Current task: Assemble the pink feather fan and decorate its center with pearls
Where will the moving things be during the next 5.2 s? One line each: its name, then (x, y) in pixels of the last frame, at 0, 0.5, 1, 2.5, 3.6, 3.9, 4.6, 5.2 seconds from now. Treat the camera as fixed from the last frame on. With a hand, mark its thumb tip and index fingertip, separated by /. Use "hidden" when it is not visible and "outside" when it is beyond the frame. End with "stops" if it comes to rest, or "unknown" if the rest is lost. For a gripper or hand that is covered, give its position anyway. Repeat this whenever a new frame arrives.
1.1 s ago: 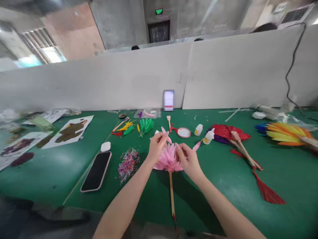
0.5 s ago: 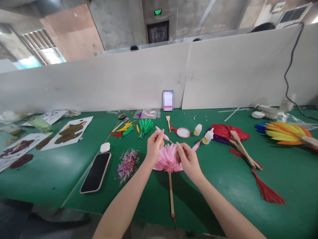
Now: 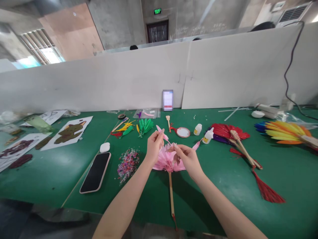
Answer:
pink feather: (162, 134) (166, 136) (166, 135) (164, 135) (155, 135) (150, 133) (162, 136) (163, 135)
left hand: (165, 131)/(161, 142) (169, 134)/(164, 143) (169, 134)/(165, 143) (167, 133)/(163, 144) (154, 130)/(156, 139) unknown
right hand: (174, 145)/(170, 151) (173, 148)/(172, 156) (177, 144)/(176, 154) (173, 146)/(172, 155) (123, 159)/(126, 163) (154, 140)/(153, 137) (165, 148)/(164, 150) (164, 149)/(164, 151)

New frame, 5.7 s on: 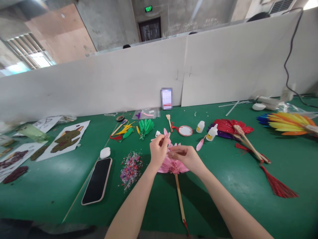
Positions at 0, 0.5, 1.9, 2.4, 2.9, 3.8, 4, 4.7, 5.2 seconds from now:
pink feather: (167, 137) (168, 136) (160, 136) (156, 134) (151, 133) (166, 139) (165, 139) (163, 143) (156, 146)
left hand: (169, 136)/(167, 145) (171, 136)/(168, 145) (160, 132)/(160, 143) unknown
right hand: (169, 154)/(168, 151) (171, 153)/(169, 151) (167, 153)/(164, 145) (140, 153)/(129, 150) (151, 147)/(146, 141) (172, 147)/(173, 153) (172, 148)/(173, 154) (174, 150)/(175, 155) (192, 154)/(186, 150)

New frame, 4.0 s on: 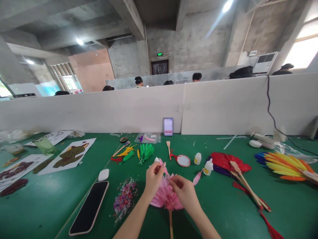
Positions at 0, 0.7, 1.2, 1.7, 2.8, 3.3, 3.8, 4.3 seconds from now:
pink feather: (163, 167) (161, 171) (154, 173) (155, 182) (154, 183) hidden hidden hidden
pink feather: (197, 177) (197, 177) (197, 177) (197, 177) (197, 177) (197, 177) (198, 180) (202, 172)
left hand: (165, 165)/(162, 172) (162, 168)/(159, 174) (154, 172)/(154, 175) (161, 178)/(159, 181) (157, 175)/(155, 176) (150, 169)/(151, 173) (148, 166)/(150, 173) (153, 167)/(153, 170)
right hand: (168, 178)/(170, 185) (171, 180)/(172, 186) (187, 188)/(182, 182) (174, 221)/(174, 195) (173, 223)/(171, 197) (204, 187)/(198, 177) (201, 179)/(198, 179) (204, 172)/(204, 171)

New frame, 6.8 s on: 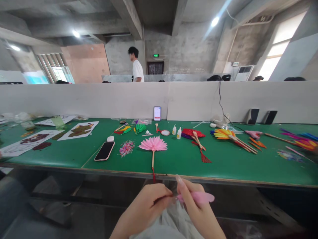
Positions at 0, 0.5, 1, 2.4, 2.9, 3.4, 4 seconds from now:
pink feather: (199, 198) (184, 194) (183, 198) (186, 154) stops
glue bottle with yellow label and nozzle: (179, 133) (179, 133) (179, 133) (179, 133) (179, 132) (165, 136) (155, 137)
left hand: (173, 194)/(173, 207) (166, 178)/(166, 187) (165, 172)/(165, 185) (164, 169)/(166, 170) (164, 166)/(166, 168) (155, 156)/(151, 144) (155, 137)/(156, 131)
right hand: (179, 184)/(180, 201) (173, 177)/(176, 194) (172, 178)/(173, 194) (186, 150)/(188, 149) (177, 133)/(178, 131) (161, 133)/(161, 140) (158, 130)/(153, 144)

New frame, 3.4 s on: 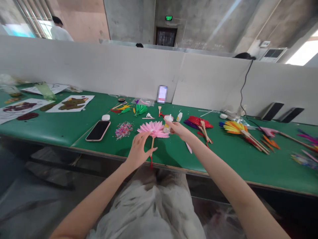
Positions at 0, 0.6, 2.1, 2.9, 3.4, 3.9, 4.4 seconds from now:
glue bottle with yellow label and nozzle: (168, 123) (157, 123) (151, 108) stops
left hand: (154, 146)/(151, 132) (157, 125)/(160, 117) (162, 123)/(162, 117) (162, 122)/(162, 117) stops
right hand: (165, 120)/(163, 128) (161, 115)/(154, 132) (156, 122)/(153, 120) stops

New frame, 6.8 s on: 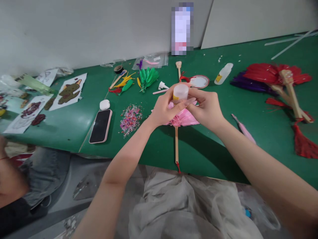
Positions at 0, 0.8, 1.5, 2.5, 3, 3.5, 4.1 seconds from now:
glue bottle with yellow label and nozzle: (180, 94) (179, 95) (185, 97) (177, 103) (183, 101) (184, 99) (180, 94)
left hand: (193, 105)/(191, 88) (191, 105)/(189, 89) (199, 109)/(196, 92) (187, 114)/(186, 97) (193, 113)/(193, 95) (196, 110)/(195, 93) (192, 104)/(191, 89)
right hand: (180, 101)/(173, 96) (177, 101)/(172, 98) (183, 105)/(178, 102) (177, 111)/(171, 109) (183, 108)/(177, 107) (184, 105)/(177, 103) (178, 101)/(174, 99)

